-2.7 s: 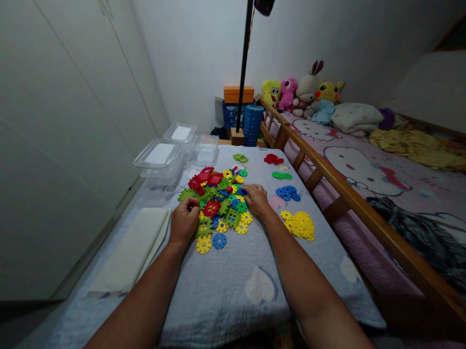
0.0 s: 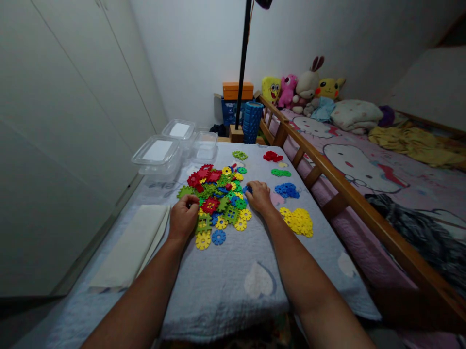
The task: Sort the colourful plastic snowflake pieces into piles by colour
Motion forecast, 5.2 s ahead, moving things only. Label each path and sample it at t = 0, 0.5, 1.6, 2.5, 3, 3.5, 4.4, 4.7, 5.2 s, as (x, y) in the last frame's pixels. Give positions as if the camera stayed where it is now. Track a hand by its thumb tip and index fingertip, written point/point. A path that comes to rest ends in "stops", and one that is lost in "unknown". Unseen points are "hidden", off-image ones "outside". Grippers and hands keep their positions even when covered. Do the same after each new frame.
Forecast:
blue snowflake piece: (248, 189) (271, 186) (282, 189) hidden hidden hidden hidden hidden hidden
green snowflake piece: hidden (242, 203) (243, 203) (268, 175) (286, 173) (286, 174) (286, 174) hidden hidden
green snowflake piece: (242, 170) (242, 170) (242, 170) (242, 170) (242, 170) (242, 170) (245, 171) (264, 167) (282, 170)
left hand: (196, 206)/(198, 203) (196, 206)/(198, 203) (196, 205)/(198, 203) (203, 206)/(202, 201) (206, 208)/(204, 201) (205, 206)/(202, 199) stops
right hand: (247, 193)/(245, 188) (272, 186)/(269, 185) (246, 198)/(244, 195) (270, 174)/(270, 173) (290, 174)/(288, 171) (256, 172)/(252, 170) (248, 174)/(246, 170) (269, 168)/(268, 168) (287, 173)/(285, 171)

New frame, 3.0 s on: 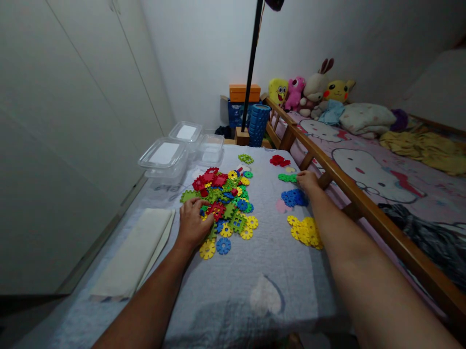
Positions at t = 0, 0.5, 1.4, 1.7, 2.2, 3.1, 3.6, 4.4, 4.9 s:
green snowflake piece: (248, 174) (248, 174) (251, 176) (272, 173) (289, 176) stops
blue snowflake piece: hidden hidden (247, 174) (247, 174) (247, 174) (247, 174) (261, 179) (287, 187) (297, 199)
right hand: (297, 179)/(296, 177) (263, 176)/(258, 174) (254, 178)/(252, 175) (276, 173)/(275, 173) (295, 179)/(293, 176) (285, 175)/(281, 171) unknown

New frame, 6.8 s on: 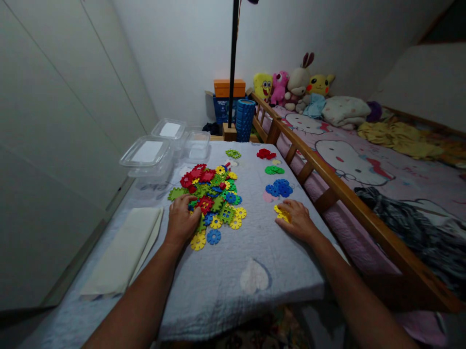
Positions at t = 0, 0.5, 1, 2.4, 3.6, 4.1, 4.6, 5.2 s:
lime green square piece: (226, 214) (226, 214) (226, 214) (226, 214) (239, 201) (245, 198) stops
left hand: (198, 207)/(197, 200) (198, 207)/(197, 200) (205, 208)/(200, 200) (215, 219)/(207, 197) (218, 222)/(205, 197) (225, 220)/(221, 193) (234, 213)/(227, 189) (219, 218)/(203, 191)
right hand: (278, 219)/(277, 209) (275, 214)/(275, 207) (239, 215)/(237, 210) (242, 215)/(240, 210) (241, 201)/(242, 194) (247, 197)/(248, 191) (250, 198)/(250, 193) (249, 203)/(248, 194)

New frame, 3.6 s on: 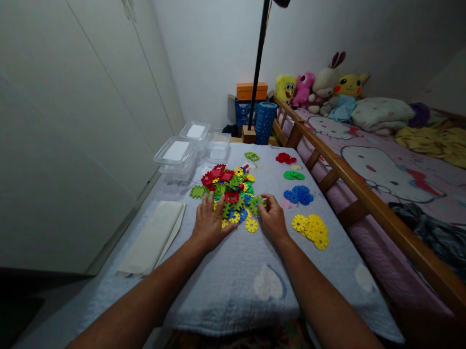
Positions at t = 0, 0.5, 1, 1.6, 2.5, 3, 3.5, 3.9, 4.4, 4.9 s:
lime green square piece: (256, 205) (263, 202) (266, 201) (265, 202) (261, 191) (258, 163) (255, 156) stops
left hand: (234, 223)/(223, 197) (241, 222)/(239, 195) (250, 216)/(245, 191) (235, 219)/(221, 191) (209, 181)/(205, 180) (211, 183)/(209, 180) stops
right hand: (259, 204)/(259, 198) (265, 201)/(266, 195) (267, 202)/(267, 197) (265, 207)/(265, 198) (261, 196)/(263, 194) (257, 165)/(258, 164) (258, 158)/(259, 158) (258, 165)/(258, 162) (249, 170)/(244, 163) (250, 172)/(247, 171)

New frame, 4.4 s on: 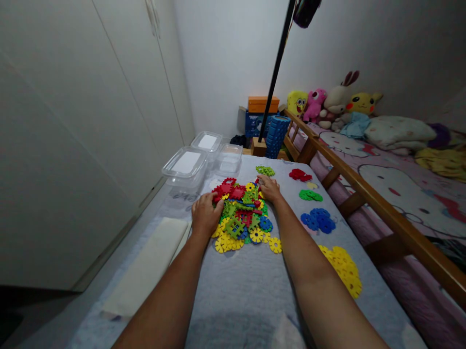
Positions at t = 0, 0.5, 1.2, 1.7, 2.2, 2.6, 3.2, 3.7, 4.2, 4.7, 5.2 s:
red plastic stick piece: (258, 181) (261, 184) (283, 173) (304, 175) hidden hidden hidden hidden hidden hidden hidden
yellow snowflake piece: (264, 196) (264, 196) (264, 196) (264, 196) (264, 196) (264, 196) (264, 196) (264, 194) (273, 199) (297, 213) (341, 256)
right hand: (261, 186)/(255, 178) (261, 188)/(258, 187) (286, 178)/(286, 176) (303, 178)/(302, 176) unknown

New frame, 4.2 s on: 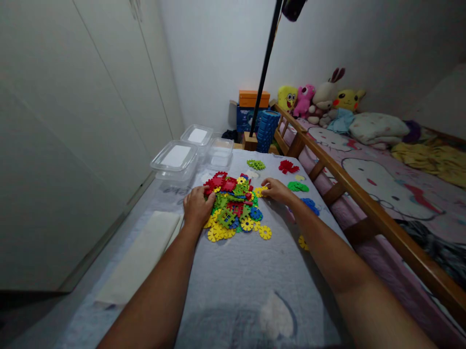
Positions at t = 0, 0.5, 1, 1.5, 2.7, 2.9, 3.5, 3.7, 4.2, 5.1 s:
yellow snowflake piece: (263, 191) (285, 203) (324, 239) hidden hidden hidden hidden hidden hidden hidden
yellow snowflake piece: (265, 233) (265, 233) (265, 233) (265, 233) (317, 247) (321, 244) (324, 242) (324, 242) hidden hidden
blue snowflake piece: (256, 214) (256, 214) (256, 214) (256, 214) (256, 214) (256, 214) (256, 214) (256, 212) (265, 212) (308, 205)
right hand: (262, 194)/(259, 188) (282, 201)/(283, 199) (321, 237)/(320, 235) (305, 229)/(301, 226) (318, 246)/(314, 246) (317, 250)/(314, 250) (269, 224)/(266, 219) (256, 215)/(256, 206) (270, 211)/(266, 209) (316, 210)/(312, 207)

